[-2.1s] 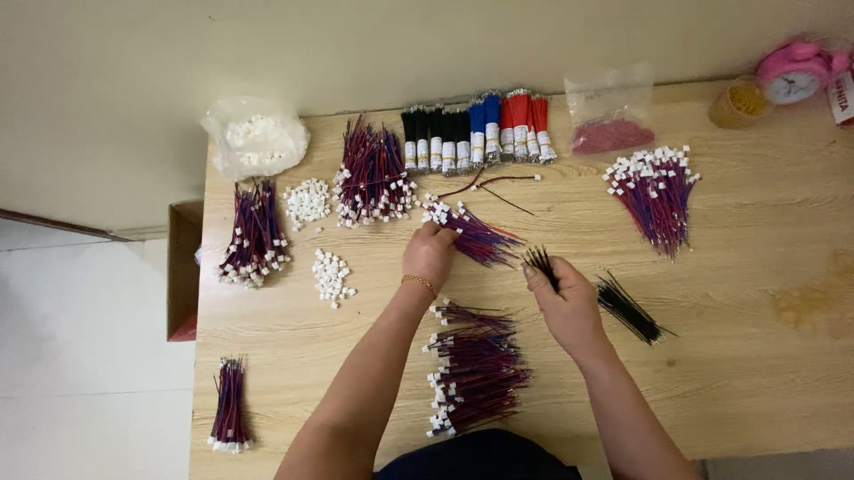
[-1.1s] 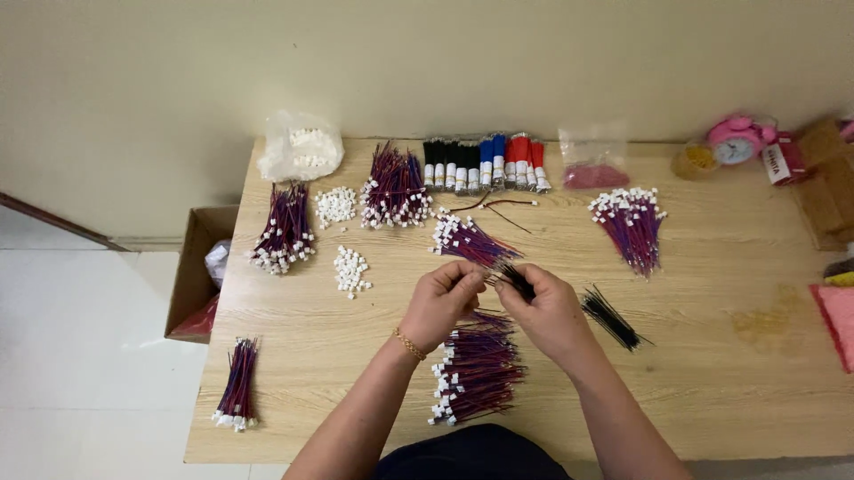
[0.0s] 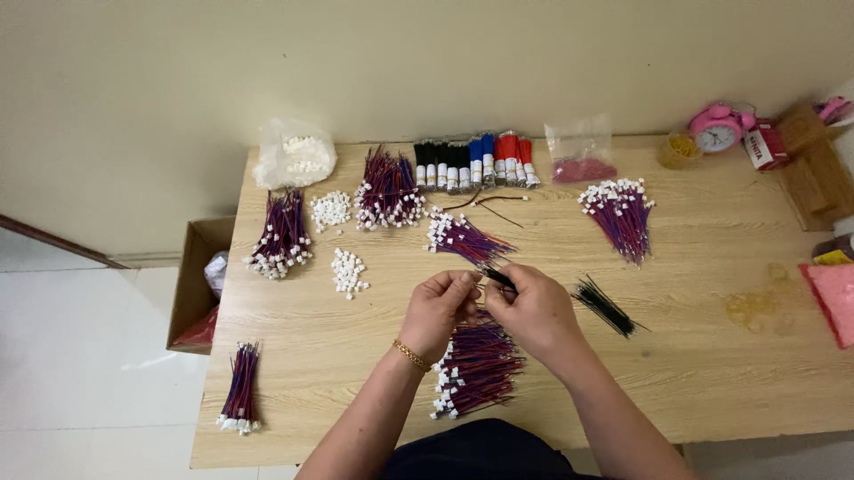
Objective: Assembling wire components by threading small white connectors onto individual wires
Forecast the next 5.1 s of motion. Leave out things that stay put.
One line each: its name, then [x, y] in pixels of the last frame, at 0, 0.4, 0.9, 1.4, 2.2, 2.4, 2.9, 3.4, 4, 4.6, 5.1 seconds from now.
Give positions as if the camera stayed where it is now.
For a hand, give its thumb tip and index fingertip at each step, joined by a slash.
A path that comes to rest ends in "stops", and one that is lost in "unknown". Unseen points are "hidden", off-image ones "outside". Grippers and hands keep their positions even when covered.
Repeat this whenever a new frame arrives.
bunch of black wires: [500, 279] [500, 277] [495, 279] [491, 267] [552, 264] [573, 280] [542, 280] [493, 281] [495, 298] [508, 286] [501, 285]
red and blue wires with white connector: [478, 284] [478, 286] [475, 291] [477, 291] [531, 275] [534, 280] [534, 280] hidden hidden hidden hidden
red and blue wires with white connector: hidden hidden hidden hidden hidden [469, 255] [466, 250] [461, 281] [475, 296] stops
left hand: [469, 275]/[479, 281] [468, 274]/[479, 280] [467, 278]/[477, 283] [461, 286]/[465, 290] [455, 254]/[455, 244] [457, 252]/[456, 248] [450, 254]/[447, 242] [439, 286]/[439, 275] [476, 294]/[476, 288] [467, 294]/[473, 286] [470, 295]/[473, 278]
right hand: [488, 292]/[493, 287] [485, 289]/[491, 285] [477, 290]/[486, 290] [490, 278]/[484, 281] [551, 257]/[541, 264] [568, 274]/[558, 277] [527, 285]/[535, 298] [491, 289]/[486, 287] [486, 304]/[479, 308] [490, 293]/[497, 288] [490, 296]/[494, 291]

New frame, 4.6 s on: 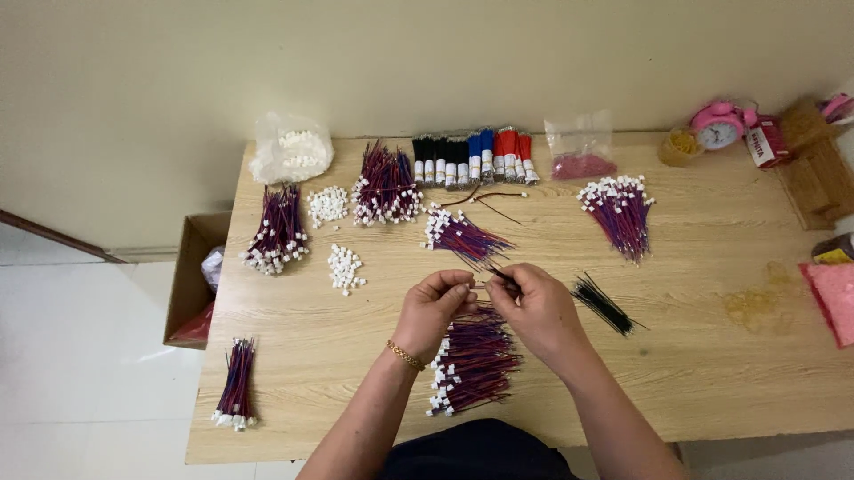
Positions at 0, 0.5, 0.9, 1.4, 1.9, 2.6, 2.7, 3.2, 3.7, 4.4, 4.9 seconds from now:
bunch of black wires: [506, 280] [499, 279] [492, 284] [554, 253] [520, 251] [506, 254] [506, 253] [501, 270] [506, 273] [497, 276] [497, 266]
red and blue wires with white connector: hidden hidden hidden hidden [454, 244] [461, 241] [463, 241] [475, 276] [476, 287] [476, 283] [470, 297]
left hand: [465, 288]/[471, 280] [467, 289]/[470, 272] [474, 293]/[474, 279] [452, 301]/[454, 292] [435, 242]/[439, 236] [443, 242]/[447, 231] [442, 239]/[447, 231] [465, 267]/[467, 256] [464, 272]/[472, 269] [469, 275]/[477, 275] [456, 295]/[456, 295]
right hand: [487, 287]/[494, 282] [487, 290]/[492, 285] [481, 289]/[488, 285] [542, 255]/[533, 259] [523, 255]/[515, 258] [497, 255]/[494, 254] [499, 254]/[494, 255] [488, 269]/[485, 264] [486, 274]/[490, 270] [481, 276]/[487, 274] [488, 268]/[487, 276]

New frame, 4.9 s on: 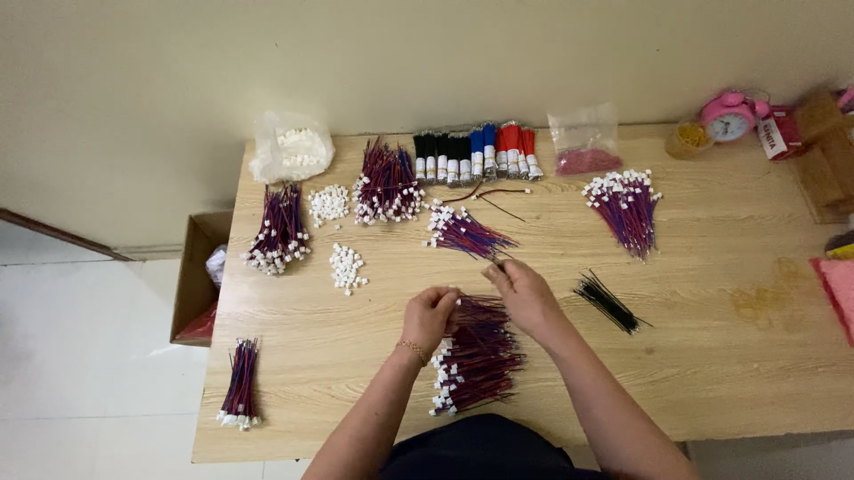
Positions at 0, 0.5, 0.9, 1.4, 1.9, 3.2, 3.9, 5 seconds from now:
bunch of black wires: [499, 267] [489, 269] [504, 276] [503, 277] [501, 276] [508, 260] [519, 254] [498, 283]
red and blue wires with white connector: hidden hidden hidden hidden hidden hidden [453, 252] [470, 282]
left hand: [458, 295]/[459, 295] [465, 269]/[464, 264] [477, 274]/[476, 274] [474, 280]/[475, 272] [459, 274]/[467, 267] [463, 288]/[462, 284] [440, 253]/[439, 251] [472, 284]/[471, 273]
right hand: [490, 269]/[489, 277] [489, 270]/[486, 284] [486, 279]/[484, 273] [486, 282]/[487, 276] [481, 283]/[482, 279] [503, 256]/[498, 261] [508, 253]/[505, 263] [480, 287]/[477, 281]

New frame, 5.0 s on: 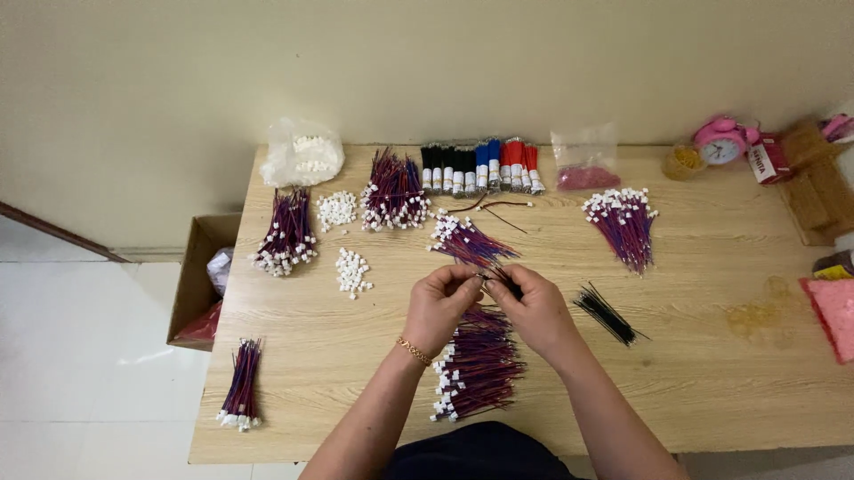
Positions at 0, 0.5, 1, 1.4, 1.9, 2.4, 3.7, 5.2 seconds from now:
bunch of black wires: [507, 283] [513, 280] [508, 279] [501, 279] [491, 279] [486, 282] [520, 259] [513, 279]
red and blue wires with white connector: [479, 283] [481, 283] [479, 283] [475, 281] [471, 270] [467, 270] hidden hidden
red and blue wires with white connector: hidden hidden hidden hidden hidden hidden [455, 251] [486, 282]
left hand: [481, 284]/[480, 274] [470, 277]/[476, 272] [471, 278]/[475, 271] [468, 281]/[472, 274] [468, 279]/[472, 275] [467, 284]/[470, 282] [451, 238]/[445, 230] [479, 277]/[483, 277]
right hand: [490, 286]/[486, 280] [493, 287]/[496, 284] [491, 283]/[497, 283] [489, 282]/[494, 283] [478, 281]/[487, 282] [476, 283]/[481, 284] [513, 257]/[511, 261] [494, 281]/[491, 277]

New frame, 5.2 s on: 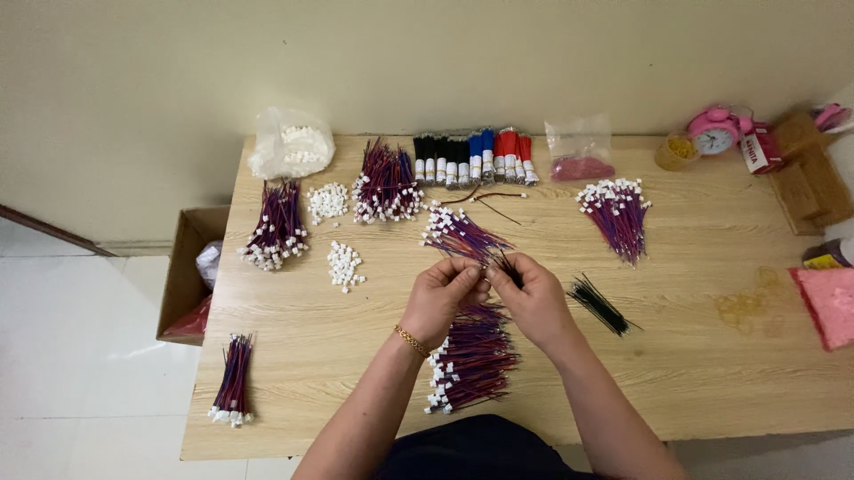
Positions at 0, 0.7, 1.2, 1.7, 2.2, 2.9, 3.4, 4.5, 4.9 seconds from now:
bunch of black wires: [510, 272] [507, 272] [501, 271] [492, 273] [488, 275] [503, 274] [488, 282] [499, 267] [493, 267]
red and blue wires with white connector: hidden hidden hidden hidden hidden hidden hidden [461, 280] [455, 258]
left hand: [475, 270]/[479, 269] [463, 265]/[471, 260] [463, 267]/[468, 264] [462, 269]/[467, 264] [463, 271]/[467, 265] [469, 274]/[473, 273] [467, 282]/[470, 286] [438, 292]/[437, 289] [445, 267]/[451, 257]
right hand: [490, 273]/[488, 270] [485, 279]/[488, 273] [484, 274]/[491, 272] [483, 277]/[493, 269] [480, 280]/[490, 271] [485, 284]/[494, 280] [469, 285]/[477, 279] [494, 269]/[493, 270] [488, 273]/[485, 272]

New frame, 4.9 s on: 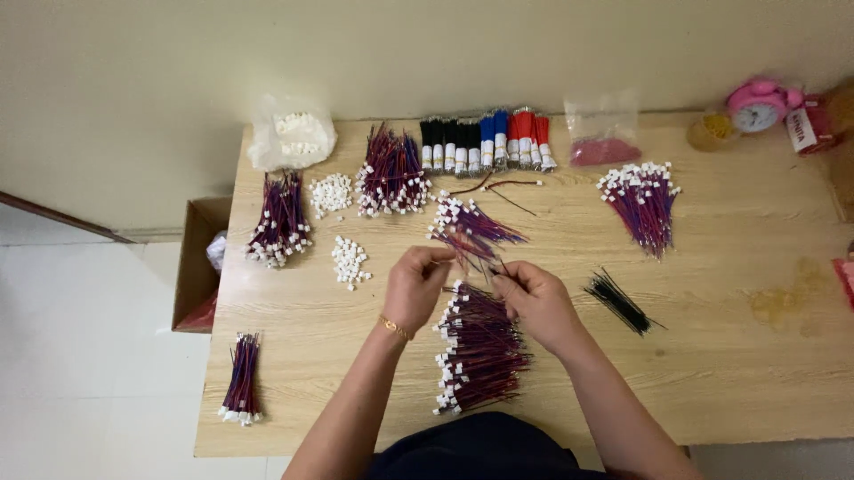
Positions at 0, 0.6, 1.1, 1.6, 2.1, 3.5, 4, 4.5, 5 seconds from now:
bunch of black wires: [502, 271] [508, 284] [511, 282] [513, 289] [509, 294] hidden hidden [496, 228] [502, 226]
red and blue wires with white connector: [462, 260] [484, 284] [485, 286] [482, 283] [483, 290] [450, 286] hidden hidden hidden
left hand: [451, 270]/[457, 259] [485, 285]/[487, 280] [483, 282]/[486, 281] [472, 284]/[473, 268] [475, 291]/[476, 273] [474, 311]/[474, 303] [482, 318]/[478, 298] [507, 292]/[501, 294] [484, 307]/[485, 306]
right hand: [496, 278]/[494, 276] [490, 292]/[491, 287] [493, 281]/[488, 287] [497, 291]/[500, 287] [496, 295]/[499, 288] [447, 268]/[476, 271] [472, 233]/[486, 240] [486, 234]/[494, 233] [495, 230]/[493, 228]

